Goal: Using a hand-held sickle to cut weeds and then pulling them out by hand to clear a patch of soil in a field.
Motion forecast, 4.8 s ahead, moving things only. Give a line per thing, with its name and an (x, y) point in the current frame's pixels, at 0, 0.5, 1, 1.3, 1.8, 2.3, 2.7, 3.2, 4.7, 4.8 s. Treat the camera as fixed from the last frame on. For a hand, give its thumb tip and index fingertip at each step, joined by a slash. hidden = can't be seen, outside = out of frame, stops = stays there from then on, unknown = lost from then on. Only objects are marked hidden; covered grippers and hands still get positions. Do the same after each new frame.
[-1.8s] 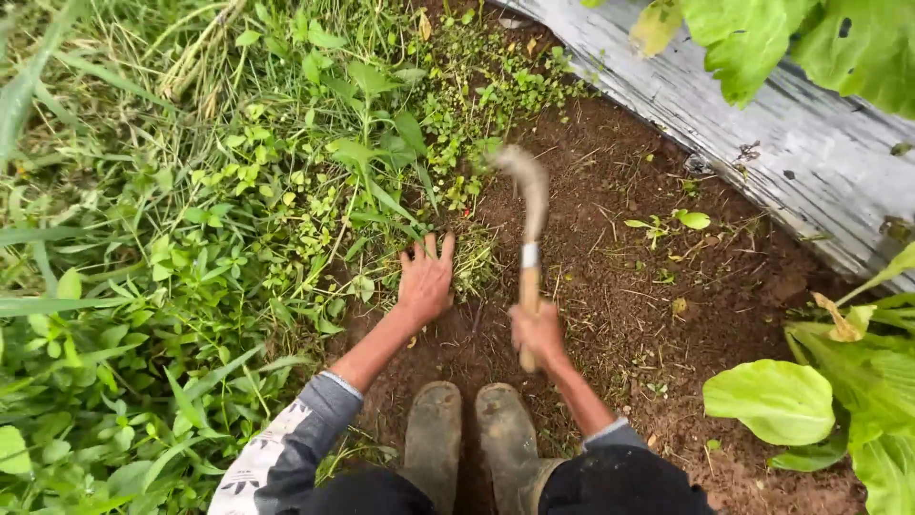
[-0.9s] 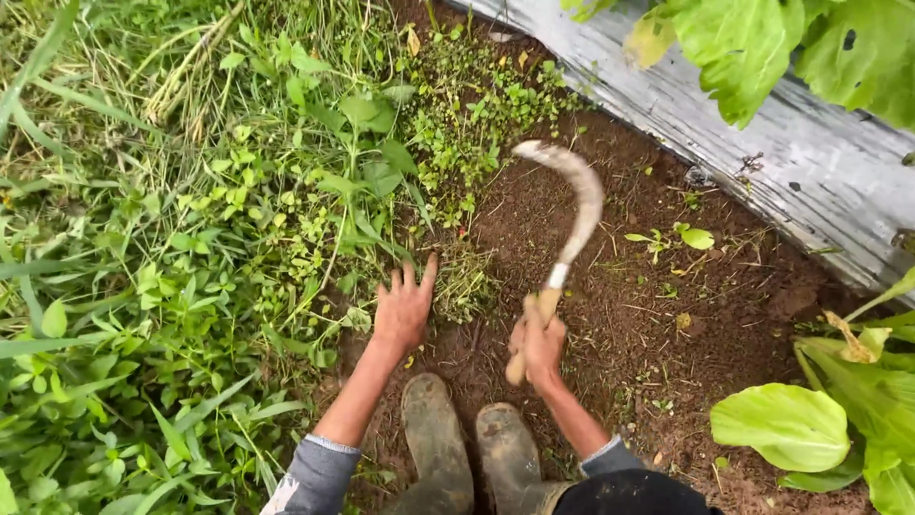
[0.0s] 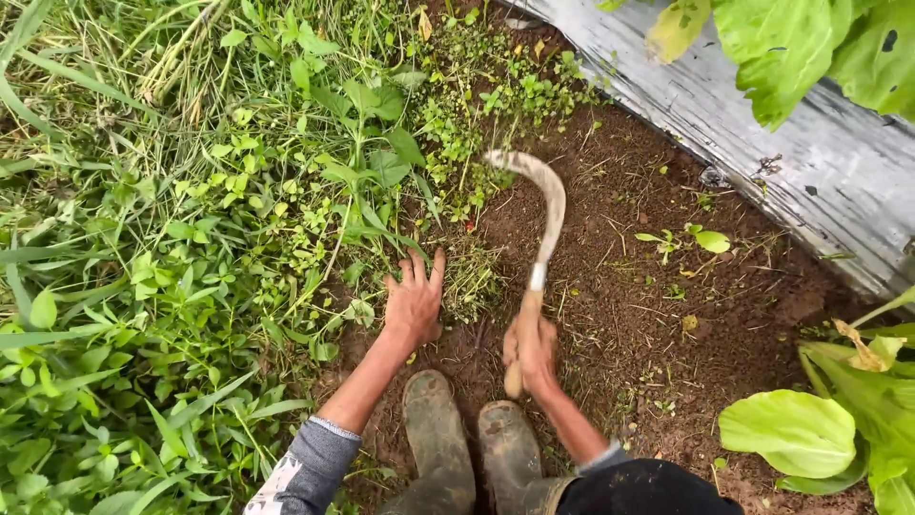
sickle with wooden handle: (539, 272) (527, 239) (537, 255) (532, 255) (540, 239) (540, 244) (509, 276) (531, 257) (544, 306) (582, 280)
left hand: (432, 324)/(439, 248) (434, 327)/(439, 251) (436, 327)/(437, 248) (438, 316)/(437, 239) (435, 325)/(439, 250) (436, 327)/(438, 253) (430, 324)/(436, 252) (428, 324)/(438, 254) (444, 326)/(463, 269) (443, 327)/(461, 273)
right hand: (536, 293)/(512, 323) (525, 269)/(510, 298) (537, 278)/(520, 310) (530, 265)/(521, 296) (540, 264)/(522, 297) (545, 274)/(520, 308) (518, 289)/(507, 324) (525, 280)/(509, 315) (551, 325)/(536, 360) (571, 308)/(546, 341)

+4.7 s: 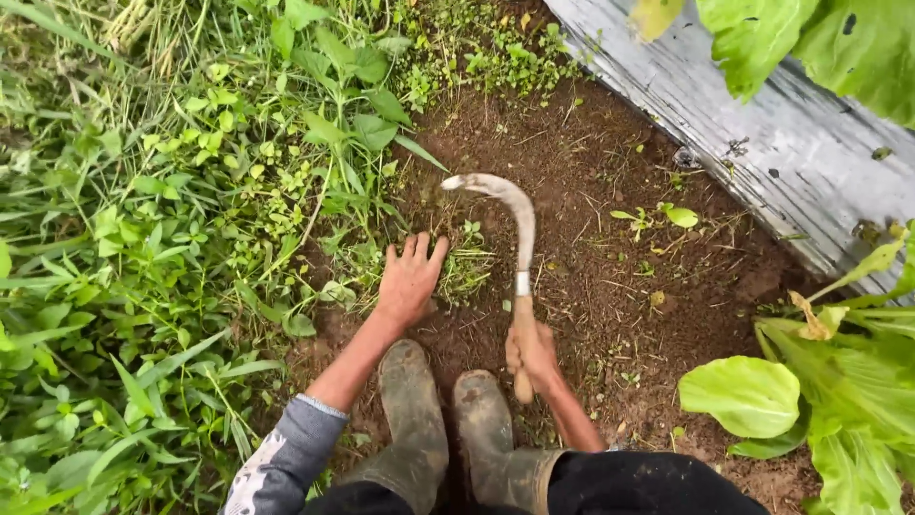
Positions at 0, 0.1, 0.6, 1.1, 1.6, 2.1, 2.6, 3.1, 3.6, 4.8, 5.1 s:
sickle with wooden handle: (523, 279) (561, 254) (526, 261) (508, 276) (509, 247) (498, 263) (486, 255) (483, 277) (589, 210) (586, 194) (579, 198)
small bunch of cut weeds: (448, 266) (452, 267) (450, 265) (449, 267) (449, 269) (447, 272) (444, 277) (427, 245) (430, 238) (442, 242) (442, 242)
left hand: (425, 297)/(445, 240) (423, 298)/(442, 244) (438, 310)/(443, 242) (424, 303)/(441, 245) (419, 303)/(442, 248) (414, 298)/(438, 250) (415, 296)/(434, 245) (398, 265)/(407, 197) (418, 282)/(413, 210) (455, 292)/(448, 208) (457, 293)/(448, 210)
right hand: (529, 297)/(513, 332) (549, 281)/(524, 313) (537, 282)/(517, 314) (513, 301)/(505, 335) (515, 273)/(501, 308) (504, 283)/(497, 321) (494, 282)/(491, 320) (494, 320)/(502, 336) (565, 241)/(539, 260) (560, 227)/(531, 250) (556, 226)/(528, 250)

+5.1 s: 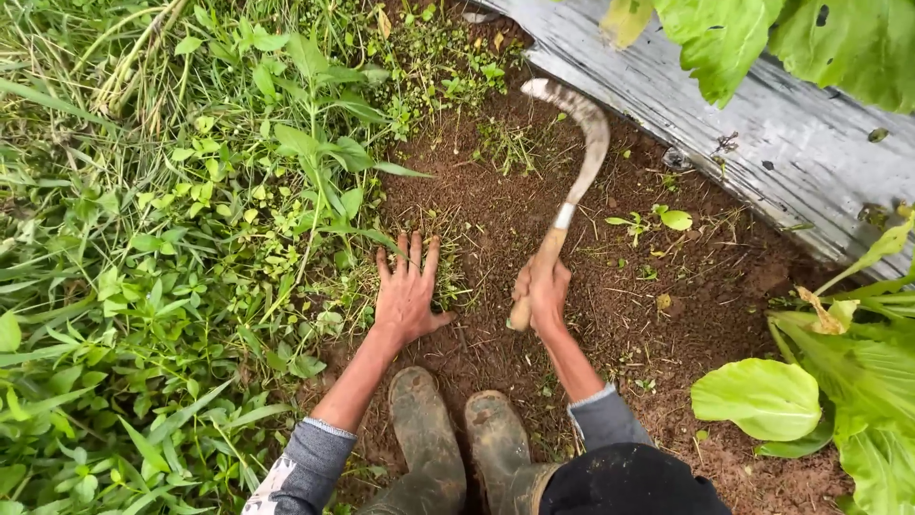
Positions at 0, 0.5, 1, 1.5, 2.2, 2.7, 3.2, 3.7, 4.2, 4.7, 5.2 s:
sickle with wooden handle: (566, 212) (530, 230) (550, 197) (552, 185) (539, 194) (539, 166) (521, 201) (533, 206) (540, 221) (538, 184) (517, 176)
right hand: (547, 242)/(521, 268) (522, 251)/(503, 275) (533, 231)/(511, 258) (538, 215)/(518, 242) (534, 224)/(515, 253) (530, 198)/(508, 228) (521, 218)/(498, 249) (525, 240)/(505, 267) (529, 253)/(507, 289) (527, 214)/(508, 247) (517, 210)/(499, 241)

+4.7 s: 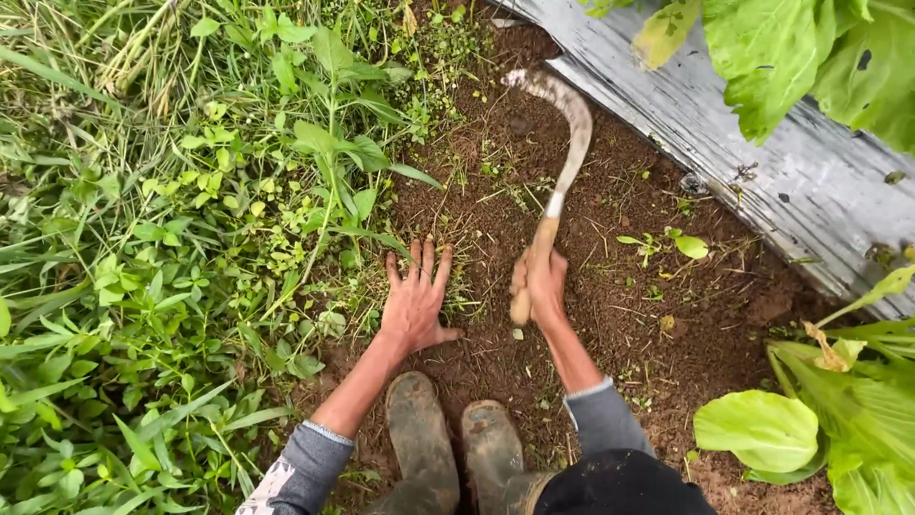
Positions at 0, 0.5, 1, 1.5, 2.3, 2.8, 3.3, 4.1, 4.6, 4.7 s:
sickle with wooden handle: (556, 202) (536, 193) (520, 265) (583, 258) (566, 226) (532, 267) (549, 255) (457, 318) (538, 208) (486, 246)
small bunch of cut weeds: (445, 282) (445, 282) (445, 282) (445, 282) (445, 282) (445, 282) (445, 282) (392, 298) (418, 286) (418, 286)
left hand: (460, 337)/(449, 250) (459, 339)/(450, 251) (459, 339)/(449, 251) (459, 341)/(449, 253) (460, 340)/(449, 252) (457, 340)/(446, 254) (443, 320)/(447, 255) (401, 320)/(419, 292) (400, 261)/(376, 224) (370, 215)/(330, 177)
right hand: (543, 232)/(520, 262) (533, 227)/(512, 255) (521, 290)/(505, 319) (564, 287)/(536, 312) (549, 267)/(526, 291) (534, 293)/(518, 321) (537, 285)/(517, 318) (470, 354)/(486, 369) (509, 262)/(506, 274) (483, 292)/(487, 304)

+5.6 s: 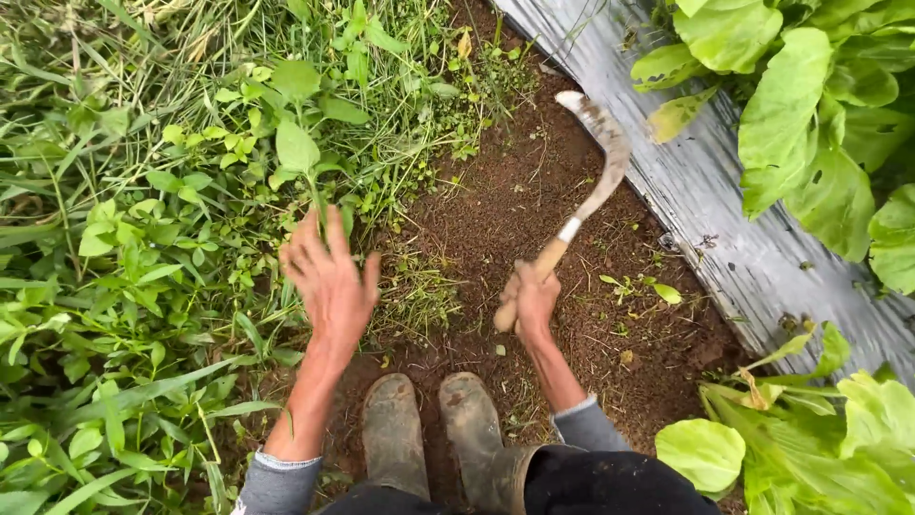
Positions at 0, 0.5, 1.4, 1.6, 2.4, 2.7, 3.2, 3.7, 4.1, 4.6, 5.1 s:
sickle with wooden handle: (570, 226) (535, 217) (550, 197) (518, 233) (521, 226) (516, 223) (553, 218) (509, 244) (502, 255) (549, 220) (497, 263)
left hand: (373, 253)/(331, 204) (469, 299)/(431, 238) (471, 299)/(431, 241) (470, 300)/(430, 241) (467, 299)/(430, 240) (466, 299)/(430, 239) (464, 298)/(430, 238) (464, 302)/(428, 243) (457, 304)/(425, 246) (456, 306)/(423, 248) (455, 303)/(421, 240)
right hand: (514, 267)/(513, 269) (515, 259)/(514, 262) (513, 242)/(512, 240) (494, 274)/(492, 273) (494, 269)/(492, 268) (493, 266)/(491, 266) (507, 262)/(505, 262) (490, 290)/(489, 290) (485, 305)/(484, 306) (504, 272)/(504, 272) (485, 314)/(483, 316)

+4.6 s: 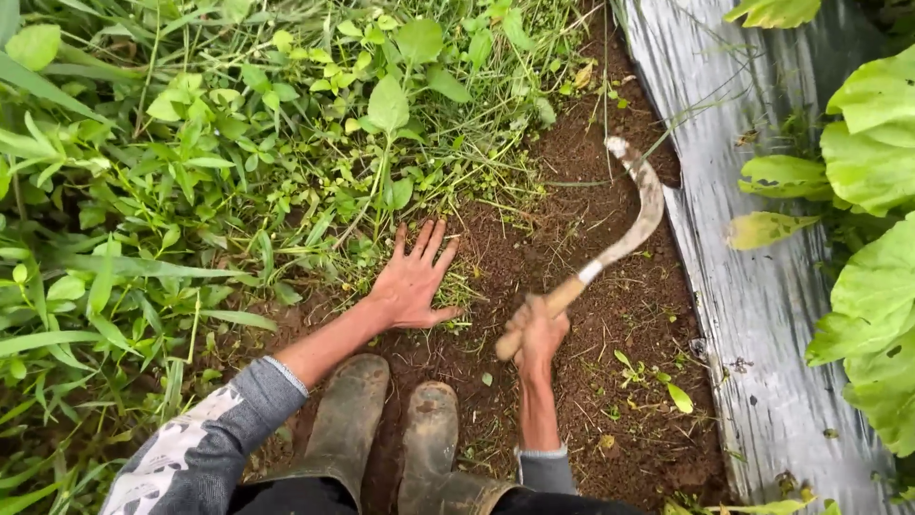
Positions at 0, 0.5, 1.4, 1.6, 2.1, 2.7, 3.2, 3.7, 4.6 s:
sickle with wooden handle: (590, 270) (521, 290) (557, 293) (504, 302) (570, 245) (507, 270) (532, 287) (496, 305) (585, 278)
small bunch of cut weeds: (440, 290) (440, 290) (440, 290) (440, 290) (446, 296) (436, 328) stops
tall broad-leaved weed: (393, 109) (393, 109) (393, 109) (393, 109) (393, 109) (393, 109) (448, 142) (424, 293) (456, 309)
left hand: (465, 314)/(457, 243) (465, 310)/(459, 235) (464, 308)/(458, 235) (471, 304)/(468, 233) (470, 270)/(453, 254) (447, 229)/(413, 162) (423, 215)/(430, 190) (404, 289)/(409, 280) (452, 300)/(442, 266)
right hand: (524, 302)/(524, 302) (488, 334)/(486, 335) (503, 338)/(503, 338) (490, 351)/(489, 357) (553, 281)/(525, 295) (516, 295)/(494, 323) (526, 319)/(504, 342) (500, 335)/(483, 362) (555, 300)/(517, 325)

